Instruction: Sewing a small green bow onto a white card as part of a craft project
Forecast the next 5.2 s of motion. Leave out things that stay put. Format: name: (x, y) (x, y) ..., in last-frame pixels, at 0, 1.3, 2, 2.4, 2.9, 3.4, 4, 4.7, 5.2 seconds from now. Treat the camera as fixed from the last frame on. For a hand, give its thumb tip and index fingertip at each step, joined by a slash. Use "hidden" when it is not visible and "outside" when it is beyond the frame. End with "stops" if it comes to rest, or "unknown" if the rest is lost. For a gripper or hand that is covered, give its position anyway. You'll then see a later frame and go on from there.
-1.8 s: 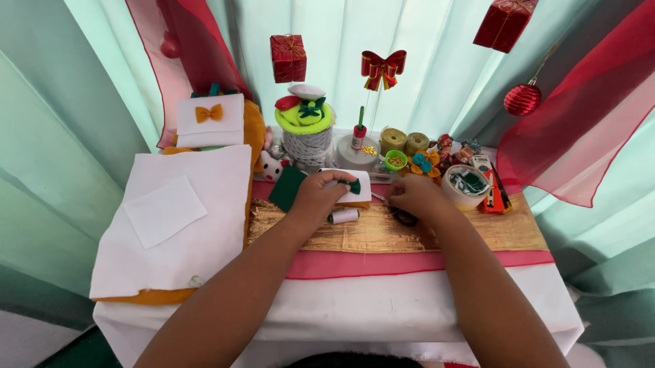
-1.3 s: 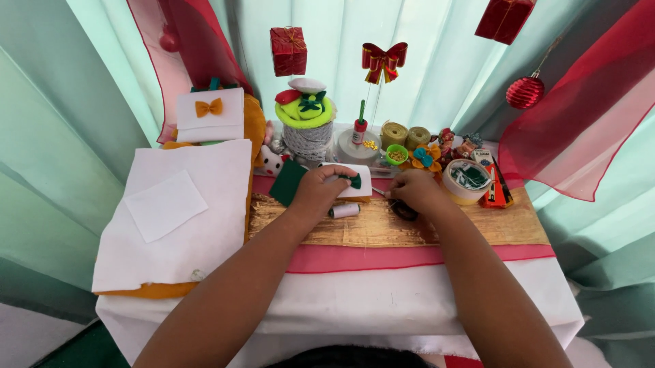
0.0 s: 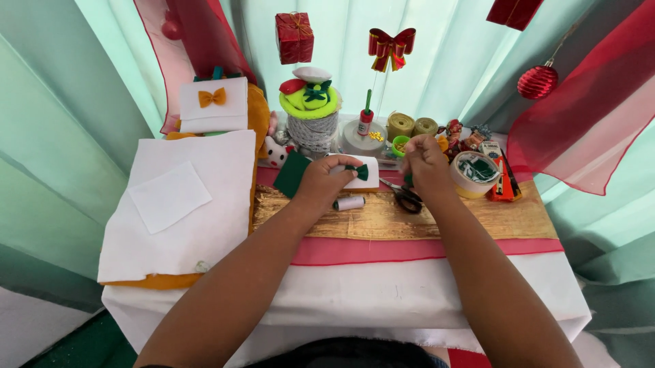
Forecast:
sewing needle with white thread: (403, 148) (442, 147) (399, 155) hidden hidden hidden hidden hidden hidden
right hand: (409, 146)/(406, 150) (456, 139)/(445, 137) (409, 152)/(402, 151) (379, 184)/(372, 185) (380, 179)/(373, 182) (377, 181)/(371, 180) (371, 179)/(367, 181) (370, 180)/(366, 176) (369, 180)/(364, 174)

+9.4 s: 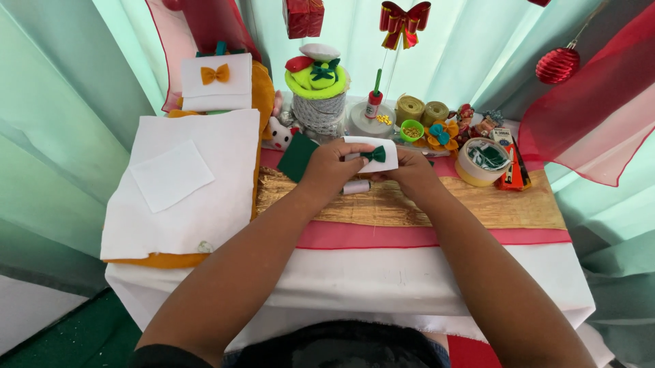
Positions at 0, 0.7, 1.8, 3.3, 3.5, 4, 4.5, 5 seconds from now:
sewing needle with white thread: hidden hidden (444, 151) (374, 157) stops
right hand: (372, 165)/(370, 156) (388, 149)/(393, 136) (452, 142)/(447, 137) (379, 161)/(375, 163) (377, 164)/(373, 166) stops

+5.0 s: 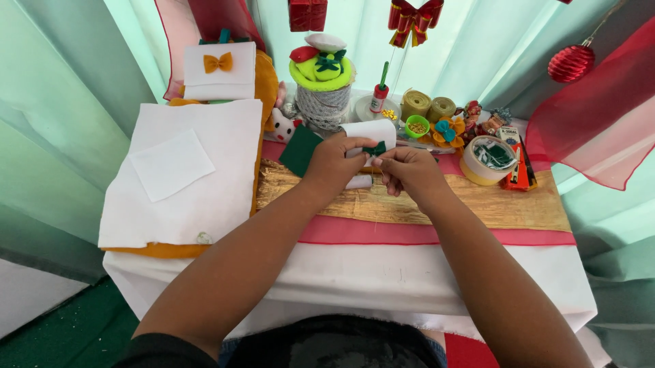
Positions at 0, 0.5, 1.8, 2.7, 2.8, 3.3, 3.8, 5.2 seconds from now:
sewing needle with white thread: (375, 157) (375, 158) hidden hidden hidden (410, 139) (445, 133) (436, 130)
right hand: (378, 162)/(375, 163) (378, 161)/(376, 164) (383, 151)/(384, 144) (378, 160)/(379, 151) (379, 158)/(378, 149) (413, 140)/(410, 145) (449, 134)/(449, 138) (450, 134)/(452, 136)

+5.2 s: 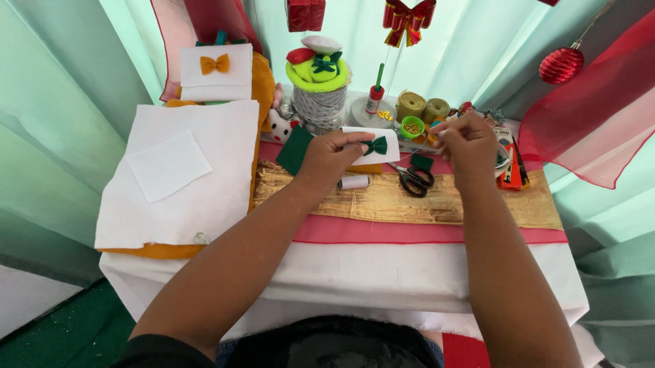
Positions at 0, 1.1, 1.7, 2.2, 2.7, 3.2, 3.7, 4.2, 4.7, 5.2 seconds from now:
right hand: (446, 134)/(447, 136) (378, 161)/(378, 153) (379, 158)/(379, 151) (380, 158)/(379, 152) (380, 157)/(378, 151) (380, 156)/(378, 150) (380, 156)/(378, 149) (402, 143)/(400, 134) (375, 154)/(375, 148) (371, 157)/(374, 153)

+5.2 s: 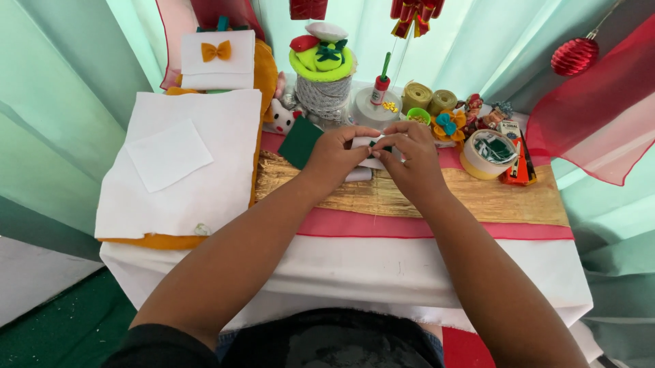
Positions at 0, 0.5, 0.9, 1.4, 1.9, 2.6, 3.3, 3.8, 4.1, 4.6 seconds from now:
sewing needle with white thread: hidden (418, 126) (473, 117) (415, 135) (399, 134) (380, 149) (379, 149) hidden hidden hidden
right hand: (375, 150)/(378, 146) (427, 123)/(427, 118) (487, 103)/(495, 86) (429, 145)/(417, 134) (410, 135)/(407, 132) (385, 150)/(389, 147) (384, 150)/(386, 147) (377, 158)/(386, 160) (377, 153)/(379, 145) (384, 140)/(386, 136)

